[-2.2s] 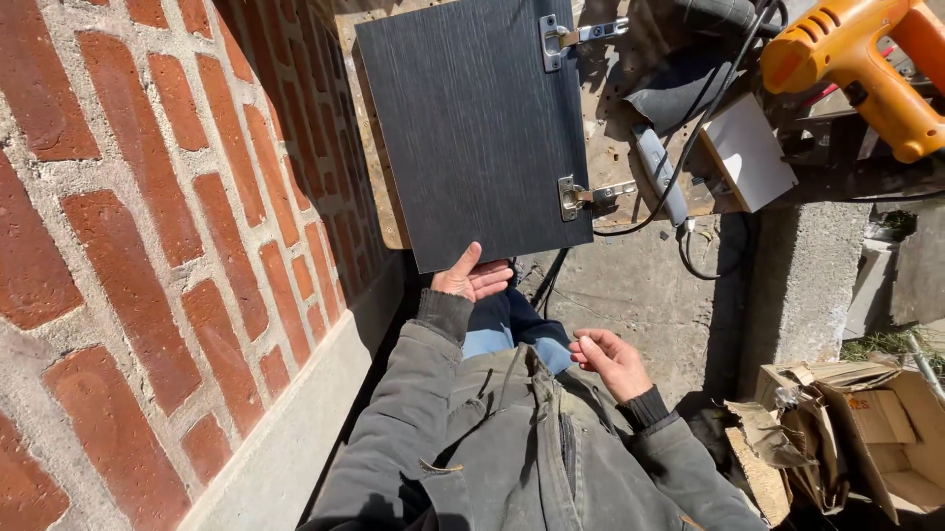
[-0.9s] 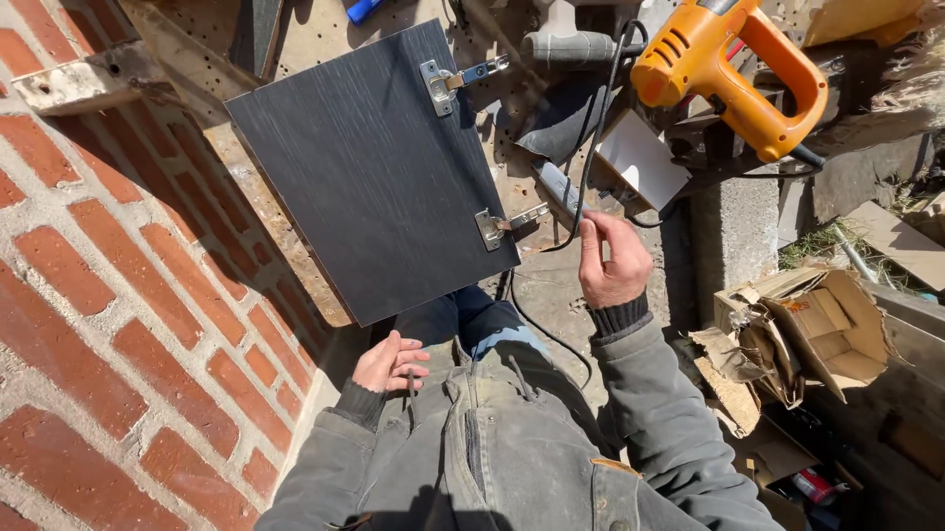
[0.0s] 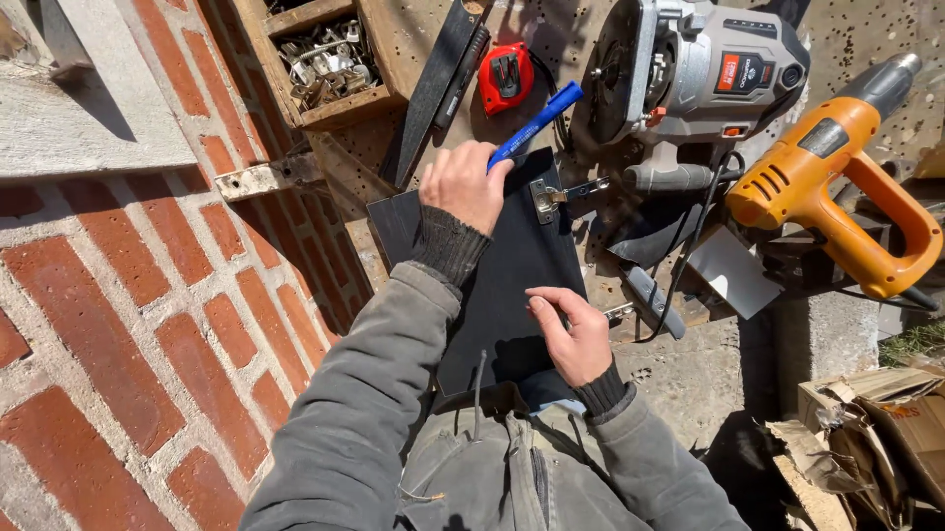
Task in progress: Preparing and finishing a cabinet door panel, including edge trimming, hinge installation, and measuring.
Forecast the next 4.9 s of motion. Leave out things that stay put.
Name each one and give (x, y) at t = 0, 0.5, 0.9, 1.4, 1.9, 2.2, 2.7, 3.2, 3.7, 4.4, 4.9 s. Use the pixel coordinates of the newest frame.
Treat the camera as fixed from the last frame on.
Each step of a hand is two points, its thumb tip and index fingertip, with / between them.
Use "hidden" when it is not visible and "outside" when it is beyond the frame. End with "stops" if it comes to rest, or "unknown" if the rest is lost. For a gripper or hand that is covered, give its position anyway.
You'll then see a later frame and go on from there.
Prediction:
blue marker: (532, 127) (548, 423) outside outside outside outside outside (661, 440) (628, 506) outside outside
black-faced wooden strip with hole: (431, 91) (431, 91) hidden hidden hidden hidden hidden (424, 87) (431, 262) (433, 373) (436, 366)
left hand: (507, 166)/(490, 160) (523, 411)/(517, 380) outside outside outside outside outside (415, 169)/(382, 146) (439, 345)/(424, 306) (451, 455)/(439, 424) (448, 453)/(438, 425)
right hand: (533, 303)/(530, 289) (558, 399)/(549, 379) outside outside outside outside outside (648, 432)/(653, 423) (615, 476)/(622, 456) (552, 523)/(552, 495) (500, 497)/(479, 484)

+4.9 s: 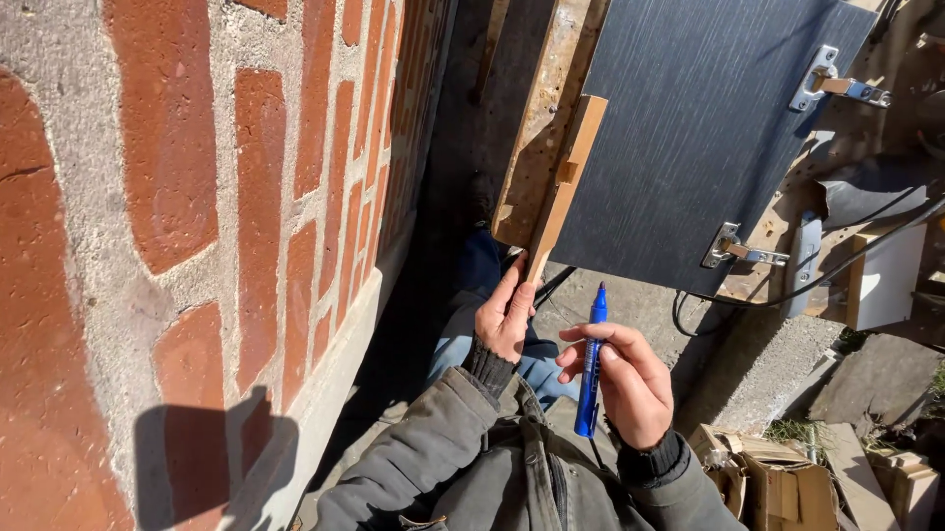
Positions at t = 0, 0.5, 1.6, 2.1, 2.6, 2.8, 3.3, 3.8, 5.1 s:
blue marker: (592, 361) (613, 330) (639, 345) (706, 391) (795, 301) (787, 278) (741, 248) (822, 401) (631, 380)
blue marker cap: (585, 420) (646, 376) (683, 379) (692, 442) (766, 336) (761, 313) (804, 378) (851, 448) (626, 393)
black-faced wooden strip with hole: (564, 189) (563, 192) (565, 196) (777, 99) outside outside stops
red tape measure: outside outside outside outside outside outside outside (723, 383) (505, 362)
left hand: (527, 286)/(522, 254) (530, 286)/(525, 254) (526, 290)/(521, 258) (652, 207)/(642, 144) outside outside outside (776, 409)/(818, 409) (584, 377)/(563, 361)
right hand: (604, 351)/(586, 325) (578, 305)/(590, 285) (595, 317)/(602, 306) (692, 372)/(707, 347) (777, 281)/(811, 264) (775, 252)/(807, 235) (748, 240)/(746, 231) (807, 388)/(797, 355) (598, 372)/(624, 351)

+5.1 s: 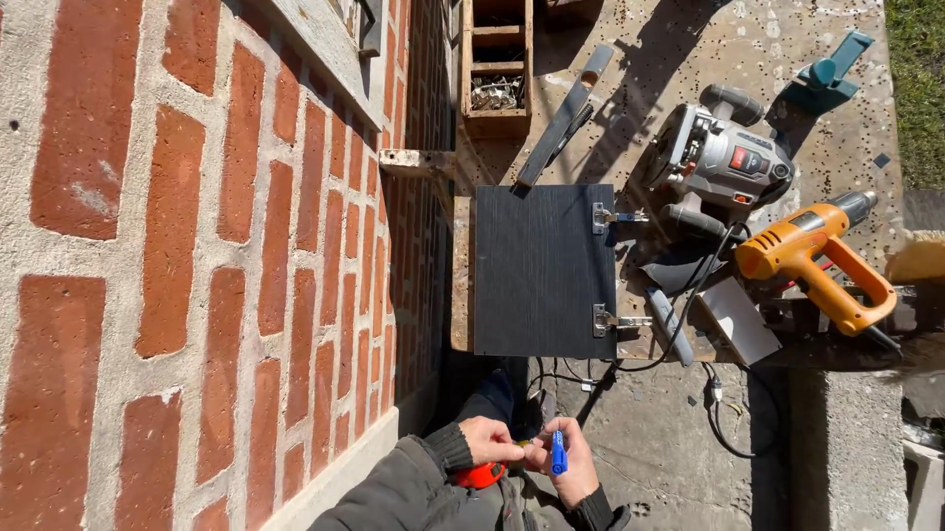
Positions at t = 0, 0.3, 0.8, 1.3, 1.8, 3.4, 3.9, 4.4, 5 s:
blue marker: (558, 451) (565, 417) (555, 397) (551, 394) (572, 383) (613, 381) hidden hidden (566, 134)
blue marker cap: (558, 463) (568, 419) (554, 397) (550, 393) (598, 381) (655, 382) hidden hidden (576, 103)
red tape measure: (477, 473) (438, 430) (446, 410) (450, 407) (448, 408) (451, 372) (538, 220) (578, 154) (578, 154)
left hand: (516, 452)/(505, 449) (467, 412)/(468, 408) (468, 385)/(468, 382) (472, 379)/(470, 376) (473, 383)/(471, 381) (484, 356)/(482, 362) (550, 200)/(533, 201) (543, 196)/(539, 176) (497, 226)/(499, 220)
right hand: (530, 449)/(548, 430) (539, 411)/(556, 404) (531, 384)/(548, 381) (529, 381)/(544, 377) (552, 375)/(549, 367) (592, 373)/(593, 375) unknown

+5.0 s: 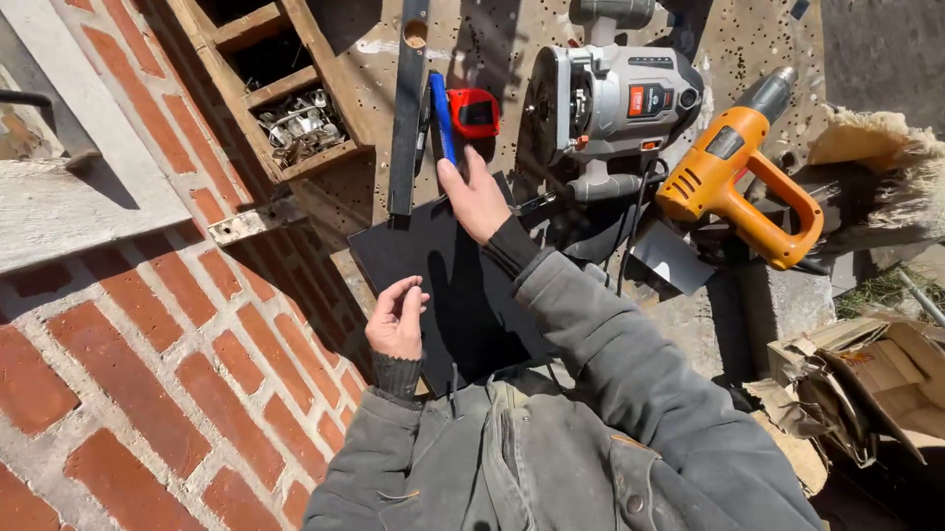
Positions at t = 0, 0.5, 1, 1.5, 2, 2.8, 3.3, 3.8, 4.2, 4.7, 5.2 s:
blue marker: (443, 121) (447, 174) (447, 174) hidden hidden hidden hidden hidden hidden hidden hidden
blue marker cap: (437, 86) (458, 138) hidden hidden hidden hidden hidden hidden hidden hidden hidden
white extension cord socket: hidden hidden (764, 327) (764, 327) (764, 327) (664, 384) (677, 415) (679, 413) (685, 421) (696, 431) (653, 411)
black heat gun plug: hidden hidden hidden hidden (628, 306) (585, 293) (550, 294) (597, 332) stops
black router plug: hidden hidden (575, 315) (575, 315) (552, 356) (546, 312) (542, 286) (597, 344) (612, 360) (615, 368) hidden
left hand: (416, 290)/(415, 277) (503, 324)/(502, 310) (616, 466)/(611, 454) (596, 420)/(587, 411) (530, 354)/(526, 341) (593, 298)/(585, 305) (551, 278)/(547, 283) (585, 343)/(583, 332) (598, 355)/(600, 348) (595, 358)/(601, 357) (595, 363)/(605, 353)
right hand: (446, 165)/(450, 155) (555, 380)/(554, 367) (618, 473)/(616, 458) (616, 447)/(616, 445) (607, 345)/(621, 338) (595, 318)/(600, 312) (591, 339)/(596, 333) (598, 353)/(603, 342) (610, 360)/(613, 349) (609, 362)/(603, 353) (594, 349)/(589, 341)

